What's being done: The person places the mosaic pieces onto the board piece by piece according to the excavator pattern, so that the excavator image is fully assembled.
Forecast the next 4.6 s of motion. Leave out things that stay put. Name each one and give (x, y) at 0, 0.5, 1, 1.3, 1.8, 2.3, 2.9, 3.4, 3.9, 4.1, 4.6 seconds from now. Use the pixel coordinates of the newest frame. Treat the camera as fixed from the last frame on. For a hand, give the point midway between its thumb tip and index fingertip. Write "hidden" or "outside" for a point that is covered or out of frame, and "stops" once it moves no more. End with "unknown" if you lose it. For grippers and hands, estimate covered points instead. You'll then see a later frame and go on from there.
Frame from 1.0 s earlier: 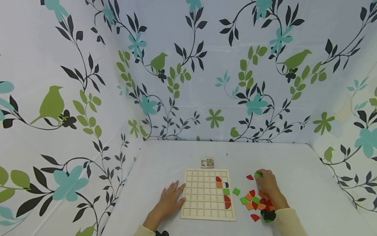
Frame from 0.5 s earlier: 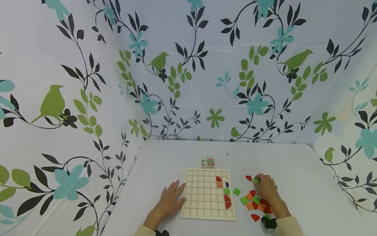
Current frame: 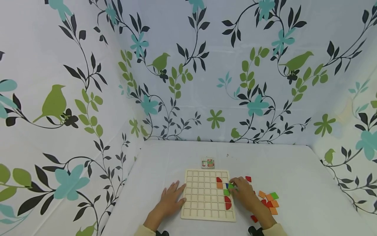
green square tile: (231, 186) (220, 193) stops
green square tile: (274, 196) (274, 196) (274, 196) (274, 196) (274, 196) (273, 194) (274, 192) (261, 183) (251, 185) (247, 186) (221, 199)
right hand: (226, 186) (215, 193) (216, 192) (216, 192) (219, 192) (261, 192) (269, 190) (257, 182) (247, 184) (241, 185) (217, 198)

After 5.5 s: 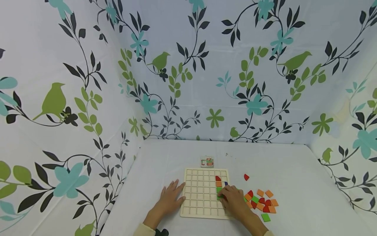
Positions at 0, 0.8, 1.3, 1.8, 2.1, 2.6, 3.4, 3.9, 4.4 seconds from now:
orange square tile: (269, 193) (269, 194) (270, 191) (260, 186) (252, 185) (226, 194) (220, 205) stops
right hand: (215, 198) (263, 191) (266, 189) (255, 185) (247, 184) (220, 196) (214, 204) stops

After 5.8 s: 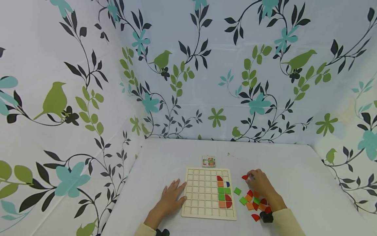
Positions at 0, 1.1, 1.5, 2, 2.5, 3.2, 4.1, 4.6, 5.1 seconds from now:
red quarter-circle tile: (245, 177) (241, 174) (241, 174) (241, 174) (241, 174) (241, 174) (240, 174) (242, 179) (230, 180)
green square tile: (237, 191) (238, 190) (236, 182) (233, 174) (213, 177) stops
right hand: (242, 178) (232, 189) (231, 181) (228, 173) (209, 177) (209, 178) (237, 174) (238, 179) (226, 180)

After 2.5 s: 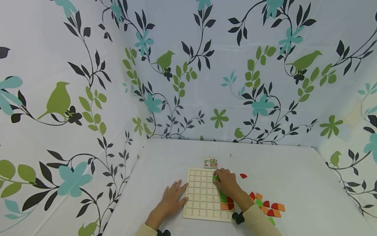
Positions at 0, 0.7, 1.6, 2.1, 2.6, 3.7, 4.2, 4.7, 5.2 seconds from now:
red quarter-circle tile: (243, 176) (243, 176) (243, 176) (244, 180) (232, 181) (216, 185) stops
right hand: (211, 178) (211, 179) (239, 175) (241, 180) (228, 181) (212, 186) (218, 185) (251, 192) (255, 194)

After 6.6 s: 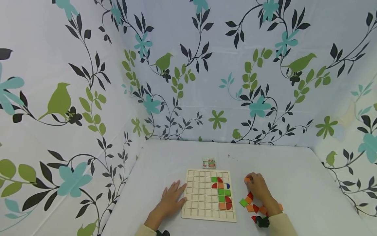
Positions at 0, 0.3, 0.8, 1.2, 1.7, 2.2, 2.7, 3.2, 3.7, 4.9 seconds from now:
orange square tile: (247, 180) (240, 182) (225, 186) (215, 193) stops
green square tile: (243, 203) (243, 203) (243, 203) (243, 203) (243, 203) (243, 203) (243, 203) (243, 203) (241, 202) (244, 190)
right hand: (242, 180) (237, 181) (221, 186) (211, 192) (210, 193) (212, 193) (244, 191) (246, 195) (239, 200) (239, 189)

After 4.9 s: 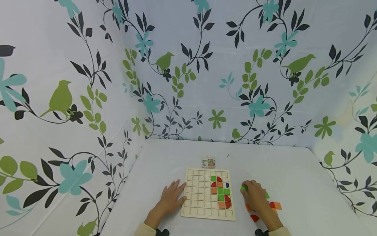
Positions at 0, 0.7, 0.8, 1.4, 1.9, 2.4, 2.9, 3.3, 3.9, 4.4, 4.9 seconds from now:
green square tile: (243, 189) (237, 191) (237, 190) (215, 196) stops
orange square tile: (252, 195) (252, 195) (252, 195) (252, 195) (252, 195) (252, 195) (252, 195) (252, 195) (250, 190) (250, 188) (242, 197)
right hand: (238, 188) (232, 190) (232, 190) (210, 197) (209, 198) (210, 198) (210, 198) (210, 199) (242, 188) (244, 187) (235, 195)

